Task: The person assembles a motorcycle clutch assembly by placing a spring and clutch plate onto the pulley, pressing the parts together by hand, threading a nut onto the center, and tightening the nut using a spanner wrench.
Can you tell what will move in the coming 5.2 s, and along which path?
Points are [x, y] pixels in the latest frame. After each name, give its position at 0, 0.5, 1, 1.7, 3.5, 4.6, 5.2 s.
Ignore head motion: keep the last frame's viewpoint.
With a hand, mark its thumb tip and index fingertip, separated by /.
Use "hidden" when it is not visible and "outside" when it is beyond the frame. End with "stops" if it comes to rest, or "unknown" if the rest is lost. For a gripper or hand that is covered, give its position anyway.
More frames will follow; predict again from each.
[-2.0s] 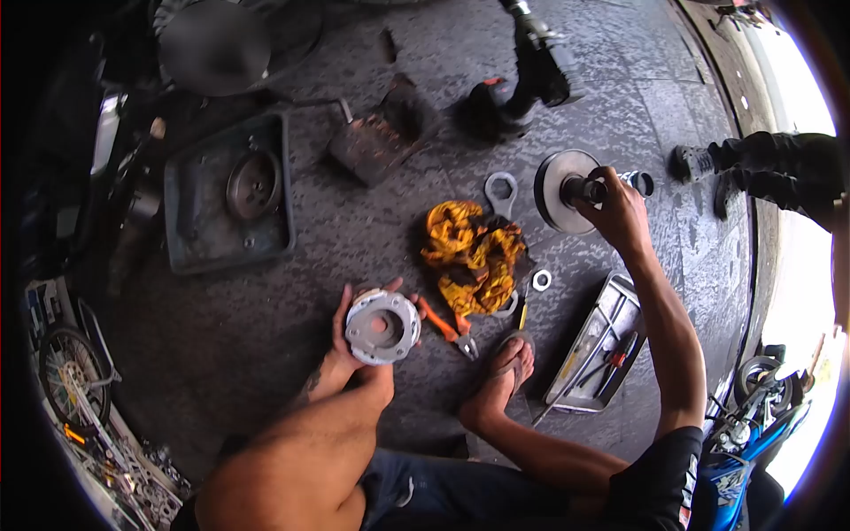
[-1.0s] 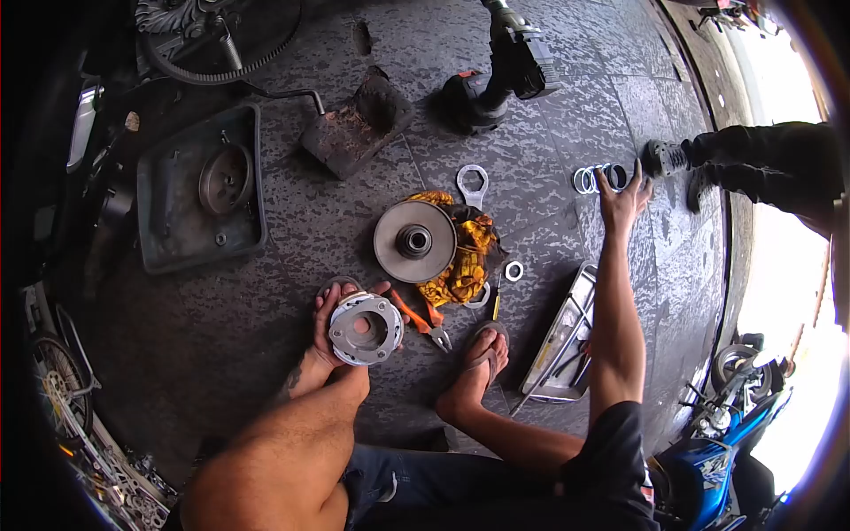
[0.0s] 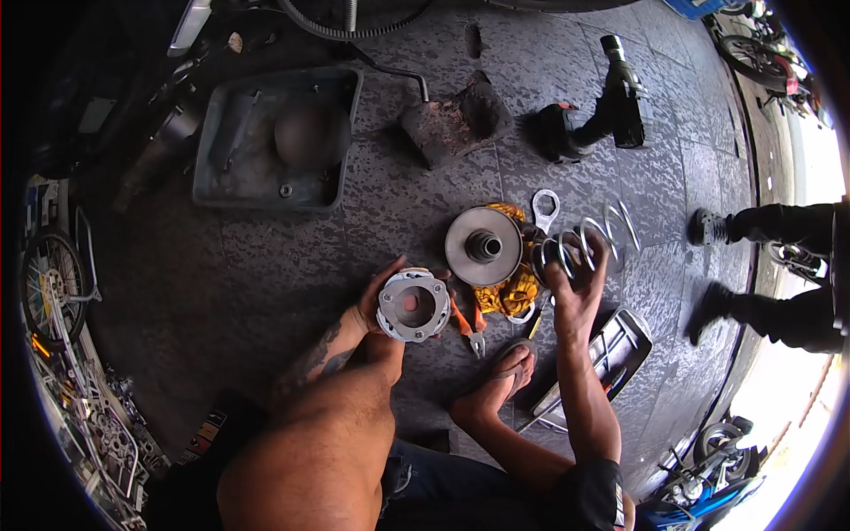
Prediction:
round metal pulley with shaft: [482, 247] [482, 247] [482, 247] [482, 247] [446, 270] [434, 276] [431, 271]
metal coil spring: [584, 244] [510, 249] [489, 248] [491, 247] [448, 300] [436, 309] [428, 290]
round metal clutch plate: [413, 304] [412, 305] [412, 304] [413, 304] [403, 334] [391, 339] [397, 337]
yellow and black rag: [510, 272] [510, 272] [510, 272] [510, 272] [489, 228] [491, 240] [650, 259]
left hand: [403, 255]/[451, 274] [405, 256]/[452, 277] [402, 255]/[448, 276] [403, 256]/[448, 276] [386, 274]/[418, 280] [389, 269]/[422, 274] [389, 269]/[422, 273]
right hand: [550, 266]/[587, 230] [539, 276]/[541, 236] [510, 254]/[497, 233] [528, 227]/[539, 182] [459, 238]/[456, 231] [466, 248]/[455, 236] [677, 240]/[676, 226]

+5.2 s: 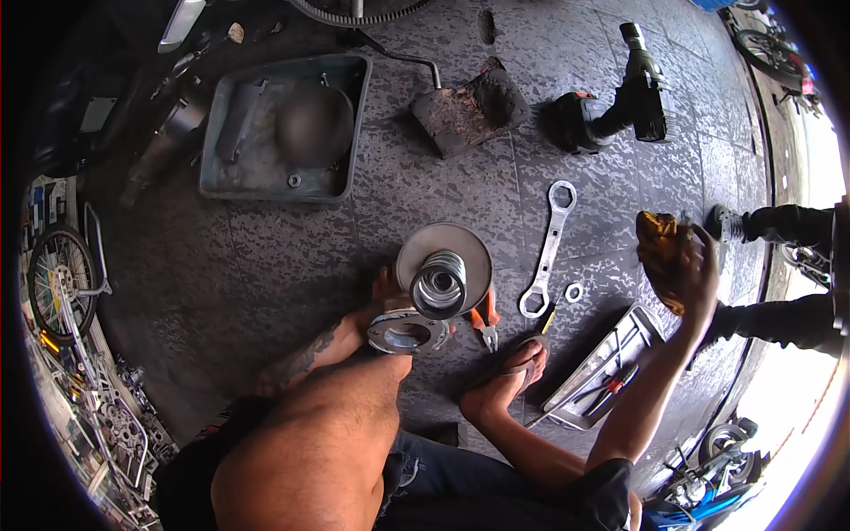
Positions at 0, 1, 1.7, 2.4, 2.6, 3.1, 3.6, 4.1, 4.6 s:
round metal pulley with shaft: [444, 264] [470, 247] [482, 253] [471, 262] stops
metal coil spring: [440, 284] [476, 253] [504, 262] [492, 281] [497, 284] [497, 284] [493, 282] [498, 285] hidden
round metal clutch plate: [408, 332] [435, 308] [413, 314] [395, 297] [399, 292] [440, 275] [600, 295] [557, 293] [509, 292]
yellow and black rag: [668, 258] [653, 250] stops
orange-handled pliers: [486, 323] [616, 237] [609, 250] stops
left hand: [399, 262]/[434, 266] [404, 266]/[439, 267] [435, 325]/[450, 293] [397, 257]/[425, 257] [390, 254]/[422, 253] [407, 230]/[433, 218] [496, 286]/[496, 257] [501, 275]/[503, 262] [457, 262]/[458, 256]
right hand: [696, 240]/[696, 225] [602, 240]/[624, 213] [529, 233]/[519, 239] [516, 243]/[519, 237] [554, 252]/[555, 242] [407, 313]/[466, 254] [644, 300]/[628, 275] [608, 284]/[586, 266] [566, 290]/[537, 284]

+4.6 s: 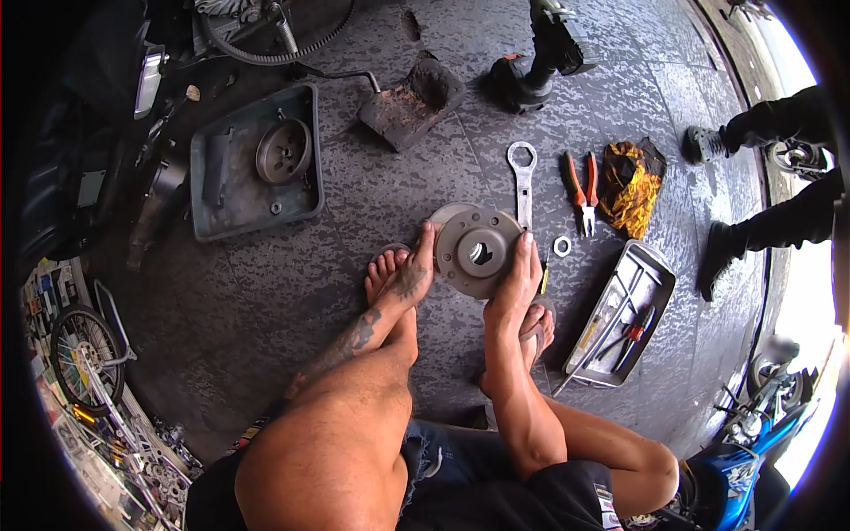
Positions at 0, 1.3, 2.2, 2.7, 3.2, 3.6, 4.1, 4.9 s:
round metal clutch plate: [481, 252] [469, 252] [490, 291] [478, 297] stops
large silver hex nut: [562, 246] [562, 246] [562, 246] [562, 246] [562, 246] [562, 246] [561, 246] [632, 405]
left hand: [425, 237]/[428, 233] [496, 207]/[484, 205] [446, 388]/[468, 318] [384, 200]/[398, 189] outside/[490, 394] [510, 238]/[480, 218] [472, 196]/[467, 205] [627, 442]/[629, 413]
right hand: [532, 234]/[506, 237] [507, 258]/[495, 256] [544, 277]/[518, 270] [536, 257]/[532, 248] [506, 261]/[512, 252] [590, 265]/[594, 260] [562, 257]/[569, 233] [583, 405]/[657, 365]

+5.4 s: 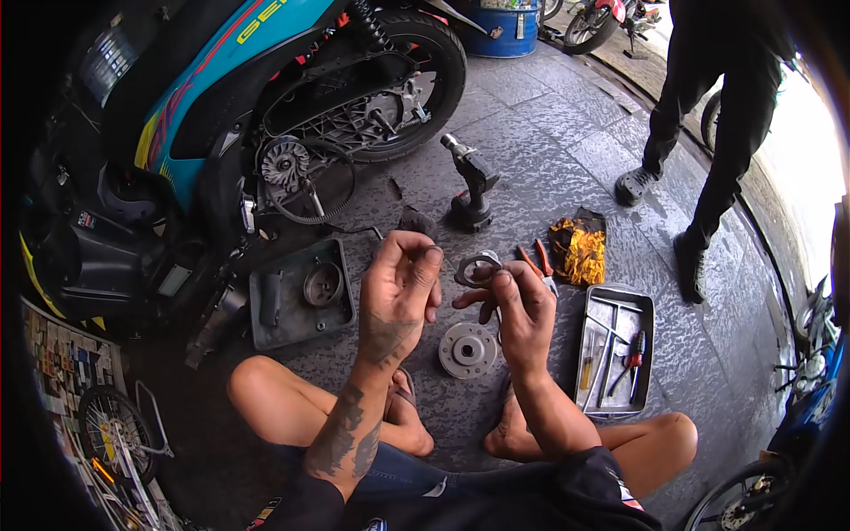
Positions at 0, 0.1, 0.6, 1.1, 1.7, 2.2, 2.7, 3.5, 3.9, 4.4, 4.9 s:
large silver hex nut: [477, 271] [478, 271] [481, 283] [474, 283] [480, 282] [552, 316] [567, 327] stops
left hand: [440, 256]/[447, 262] [445, 257]/[450, 266] [462, 268]/[468, 286] [464, 279]/[468, 279] [462, 271]/[477, 280] [459, 244]/[443, 252] [464, 301]/[452, 311] [452, 309]/[458, 326] stops
right hand: [497, 273]/[481, 272] [503, 270]/[484, 276] [506, 275]/[491, 294] [481, 287]/[481, 302] [489, 283]/[488, 297] [540, 320]/[551, 318] [500, 315]/[498, 340] [499, 323]/[495, 337] stops

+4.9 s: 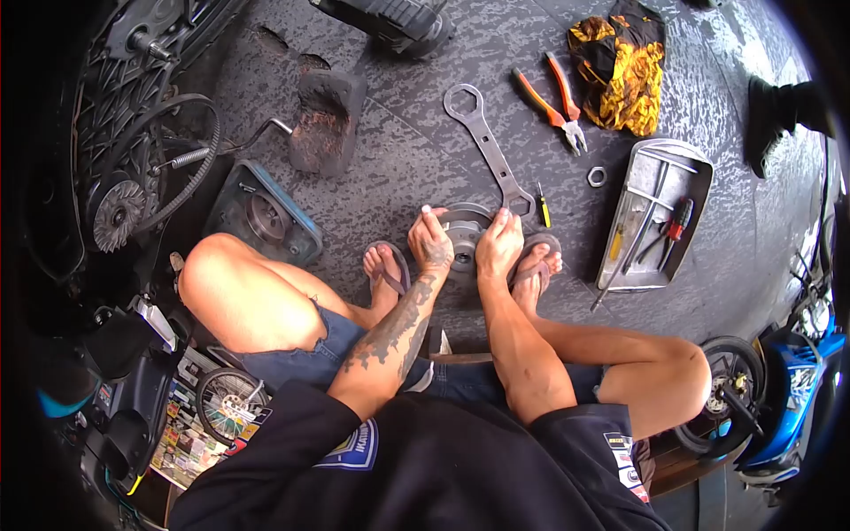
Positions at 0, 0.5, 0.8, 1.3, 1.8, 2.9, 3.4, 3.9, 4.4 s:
left hand: [427, 207]/[444, 211] [431, 208]/[446, 212] [432, 209]/[447, 214] [426, 210]/[445, 212] [426, 212]/[444, 212] [429, 213]/[443, 218] [432, 206]/[440, 217] [435, 207]/[442, 217] [440, 194]/[445, 207]
right hand: [505, 211]/[499, 218] [508, 215]/[497, 219] [510, 217]/[498, 220] [505, 212]/[499, 217] [502, 211]/[499, 216] [502, 209]/[498, 214] [502, 204]/[500, 210] [480, 198]/[483, 213] [485, 197]/[485, 208]

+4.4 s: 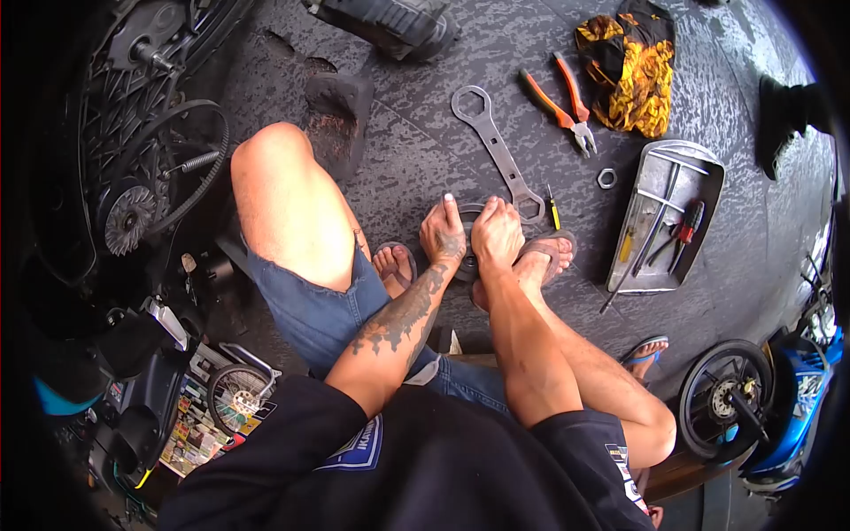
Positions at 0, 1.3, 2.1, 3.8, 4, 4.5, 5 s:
large silver hex nut: [607, 178] [607, 178] [583, 190] [523, 248] [523, 234] [539, 155] [539, 155]
right hand: [494, 199]/[494, 210] [600, 200]/[620, 190] [582, 193]/[593, 186] [531, 274]/[550, 226] [518, 257]/[547, 222] [541, 204]/[552, 197] [536, 159]/[560, 140]

